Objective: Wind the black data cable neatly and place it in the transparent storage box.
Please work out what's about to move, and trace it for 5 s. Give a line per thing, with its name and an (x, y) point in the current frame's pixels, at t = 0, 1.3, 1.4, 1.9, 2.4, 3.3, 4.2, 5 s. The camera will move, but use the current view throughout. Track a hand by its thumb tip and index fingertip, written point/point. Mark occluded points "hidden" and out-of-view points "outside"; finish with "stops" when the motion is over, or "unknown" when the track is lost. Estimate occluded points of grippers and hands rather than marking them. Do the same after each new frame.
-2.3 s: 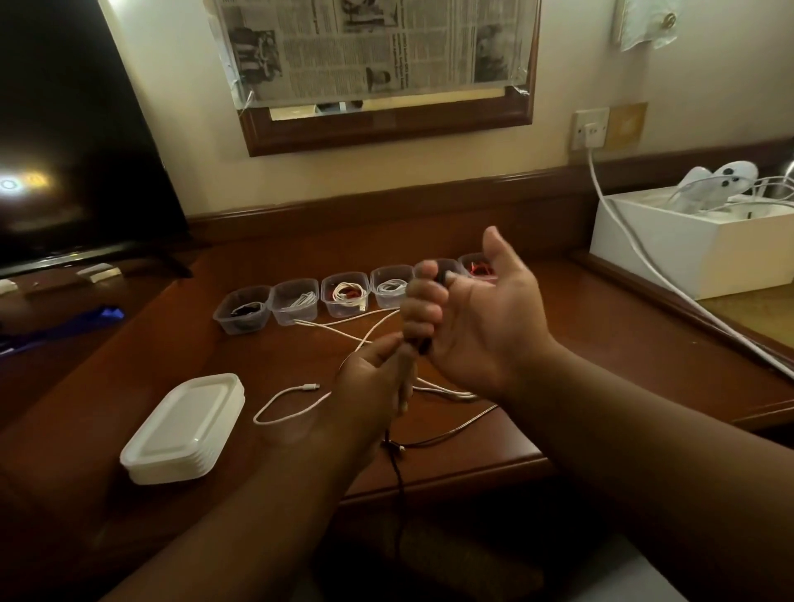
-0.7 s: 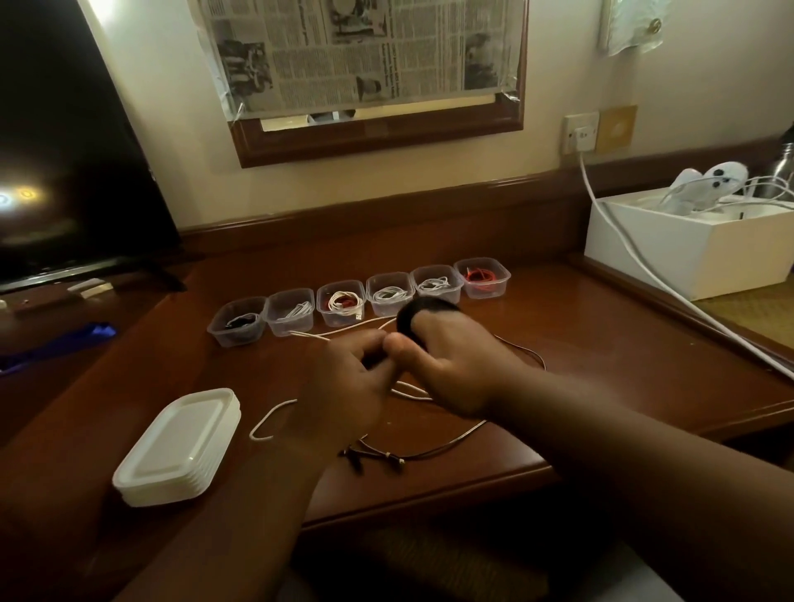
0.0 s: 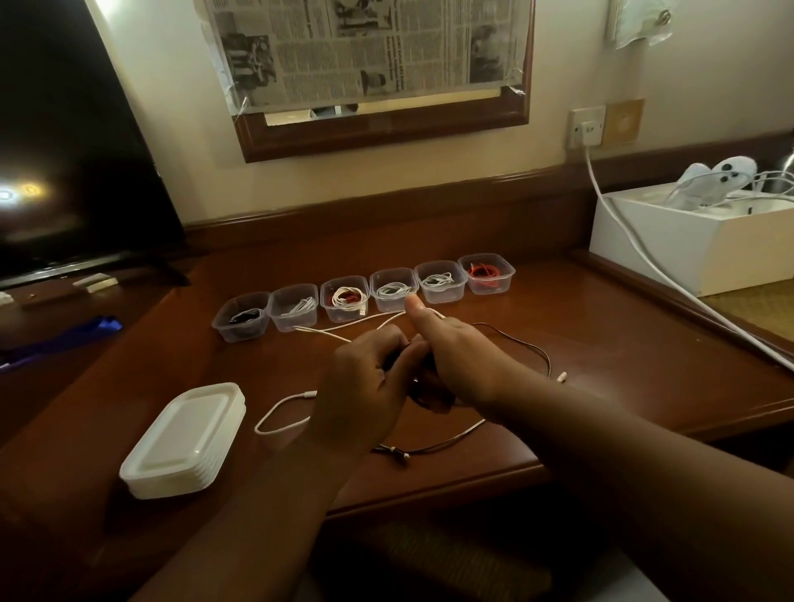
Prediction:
black data cable: (418, 379) (406, 317) (407, 318) (424, 312) (422, 307) (417, 313) stops
left hand: (426, 337)/(415, 363) (394, 299)/(403, 310) (394, 298)/(403, 312) (394, 298)/(399, 301) (408, 300)/(427, 301) (415, 321)/(425, 303) (395, 311)/(400, 305) (398, 315)/(404, 304)
right hand: (404, 292)/(419, 372) (415, 298)/(409, 300) (417, 300)/(407, 299) (431, 293)/(424, 294) (430, 289)/(422, 289) (418, 299)/(414, 300) (429, 293)/(421, 296) (420, 300)/(422, 293)

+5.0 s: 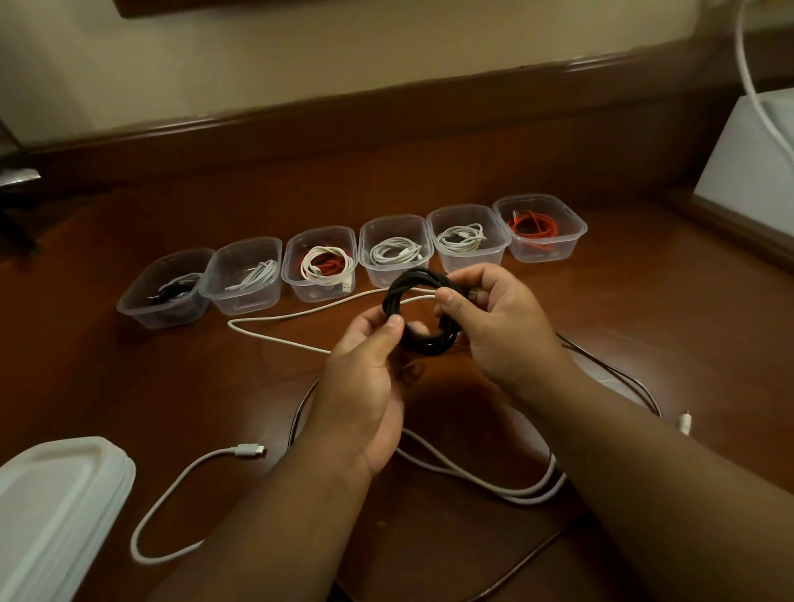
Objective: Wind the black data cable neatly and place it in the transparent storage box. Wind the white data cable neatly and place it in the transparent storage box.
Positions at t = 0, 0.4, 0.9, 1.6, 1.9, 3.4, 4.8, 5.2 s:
black data cable: (422, 310) (411, 320) (420, 314) (428, 311) (476, 255) (467, 243) stops
long white data cable: (285, 328) (285, 328) (285, 328) (285, 328) (285, 328) (285, 328) (449, 320) (525, 278)
left hand: (396, 320)/(408, 299) (426, 346)/(414, 297) (425, 344)/(414, 277) (456, 351)/(431, 269) (473, 287)/(435, 212) (474, 394)/(460, 384) (399, 345)/(420, 372) (448, 388)/(481, 350)
right hand: (438, 291)/(442, 281) (429, 300)/(431, 289) (445, 291)/(441, 285) (444, 295)/(439, 311) (491, 227)/(488, 237) (465, 268)/(470, 273) (435, 465)/(460, 451) (549, 324)/(509, 389)

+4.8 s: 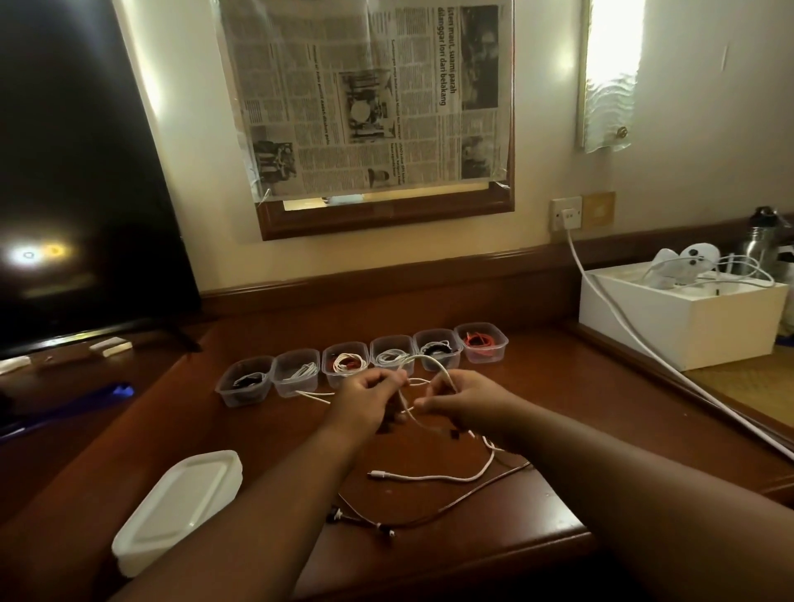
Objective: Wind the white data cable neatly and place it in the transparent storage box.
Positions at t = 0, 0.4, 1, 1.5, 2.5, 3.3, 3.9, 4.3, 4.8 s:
long white data cable: (422, 379) (454, 357) (448, 392) (476, 316) (419, 342) (495, 288) (527, 291) (579, 270) (487, 335)
left hand: (400, 371)/(408, 384) (418, 389)/(430, 375) (411, 368)/(414, 371) (384, 361)/(388, 365) (415, 264)/(427, 283) (440, 360)/(437, 364) (466, 256)/(465, 249) (386, 275)/(371, 291) (316, 315)/(314, 313)
right hand: (413, 405)/(422, 407) (443, 354)/(434, 376) (460, 408)/(478, 414) (470, 291)/(456, 317) (400, 367)/(407, 350) (497, 280)/(478, 299) (530, 294)/(514, 308) (591, 259)/(578, 271) (529, 320)/(526, 334)

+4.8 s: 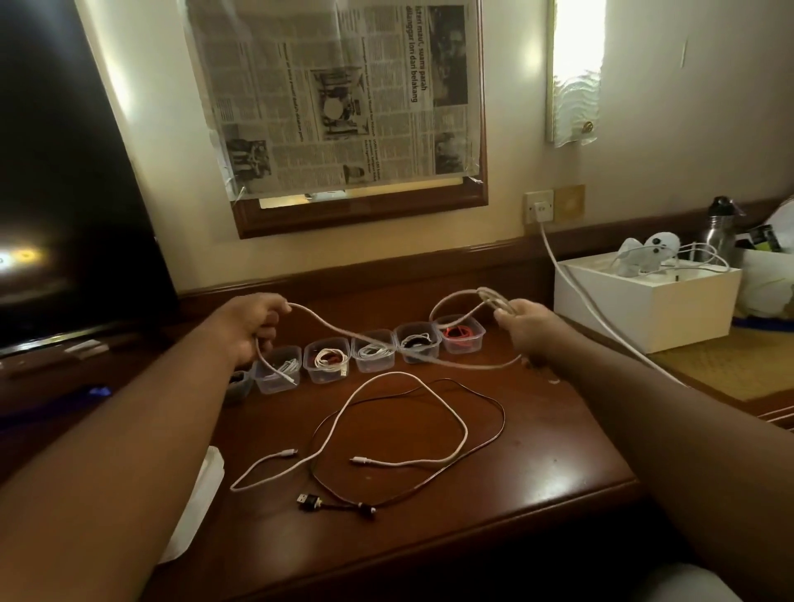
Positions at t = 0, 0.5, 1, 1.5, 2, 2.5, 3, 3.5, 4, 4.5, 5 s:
long white data cable: (459, 325) (390, 376) (389, 353) (411, 376) (376, 394) (404, 372) (417, 341) (406, 354) (377, 404) (412, 350) (396, 395)
left hand: (291, 310)/(288, 308) (334, 268)/(349, 258) (368, 312)/(395, 297) (403, 373)/(417, 400) (381, 382)/(378, 395) (390, 403)/(398, 399) (419, 412)/(432, 410) (377, 382)/(386, 388) (399, 398)/(395, 404) (394, 396)/(405, 389) (381, 385)/(372, 385)
right hand: (496, 309)/(493, 322) (454, 537)/(429, 513) (370, 381)/(369, 389) (391, 311)/(385, 325) (383, 375)/(400, 409) (370, 384)/(397, 413) (398, 320)/(399, 359) (425, 299)/(398, 361) (375, 347)/(394, 422) (457, 288)/(384, 325) (394, 329)/(385, 410)

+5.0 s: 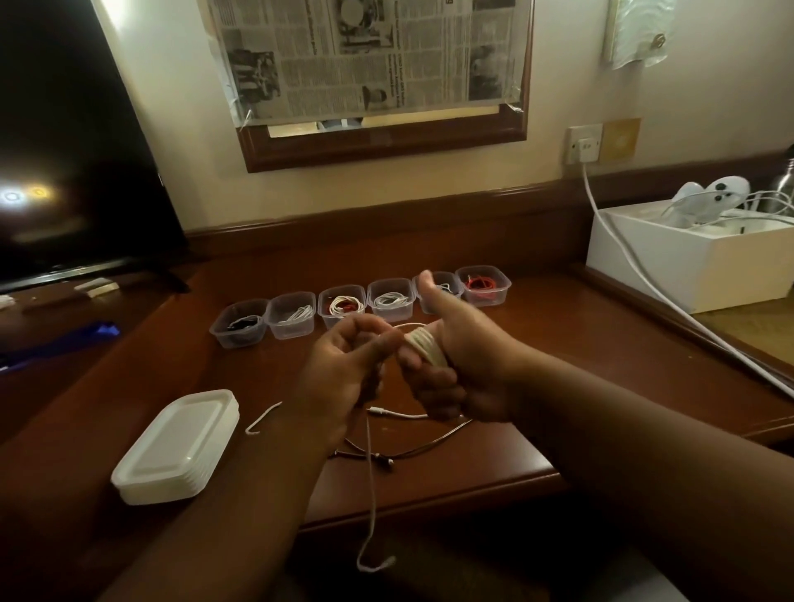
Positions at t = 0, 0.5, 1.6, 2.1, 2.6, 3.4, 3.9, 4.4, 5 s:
long white data cable: (424, 348) (420, 321) (422, 306) (413, 362) (418, 356) (392, 308) (404, 313) (403, 321) (422, 305)
left hand: (408, 335)/(397, 336) (405, 373)/(416, 374) (422, 365)/(431, 386) (384, 336)/(422, 342) (397, 335)/(410, 315) (372, 295)/(383, 292) (390, 314)/(399, 303) (396, 330)/(394, 306) (374, 321)/(387, 319)
right hand: (424, 272)/(413, 364) (367, 343)/(401, 368) (421, 260)/(414, 317) (397, 308)/(434, 355) (397, 311)/(408, 347) (401, 286)/(391, 299) (413, 294)/(409, 312) (409, 306)/(411, 317) (435, 289)/(427, 302)

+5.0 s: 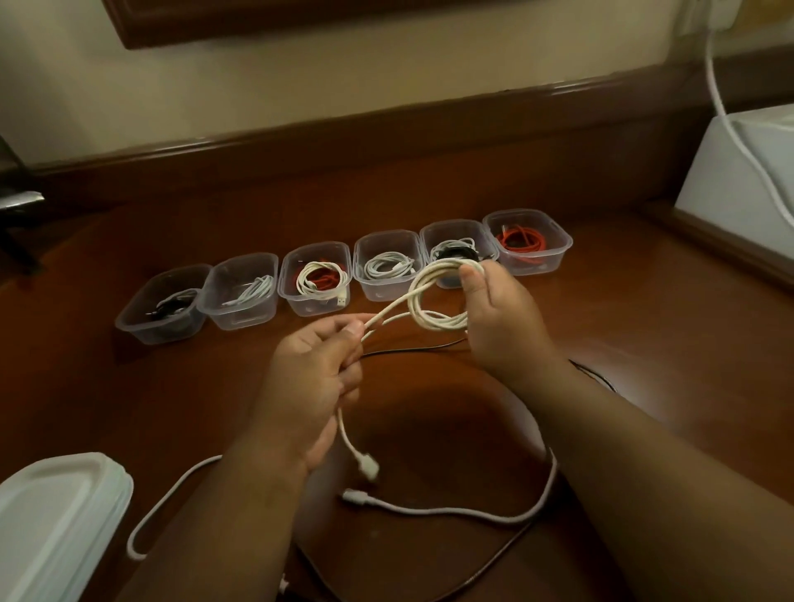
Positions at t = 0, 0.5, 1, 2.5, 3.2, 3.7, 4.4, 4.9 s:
long white data cable: (440, 295) (429, 303) (393, 321) (400, 298) (388, 313) (392, 320) (399, 325) (377, 343)
left hand: (355, 328)/(377, 324) (411, 336)/(421, 319) (388, 334)/(408, 321) (388, 332)/(397, 311) (365, 323)/(374, 308) (369, 322)/(381, 305) (410, 355)/(397, 296) (382, 321)/(381, 290)
right hand: (464, 265)/(448, 285) (458, 281)/(436, 311) (414, 305)/(391, 325) (409, 308)/(392, 314) (390, 324)/(370, 328) (397, 326)/(369, 337) (392, 355)/(375, 343) (391, 352)/(375, 360)

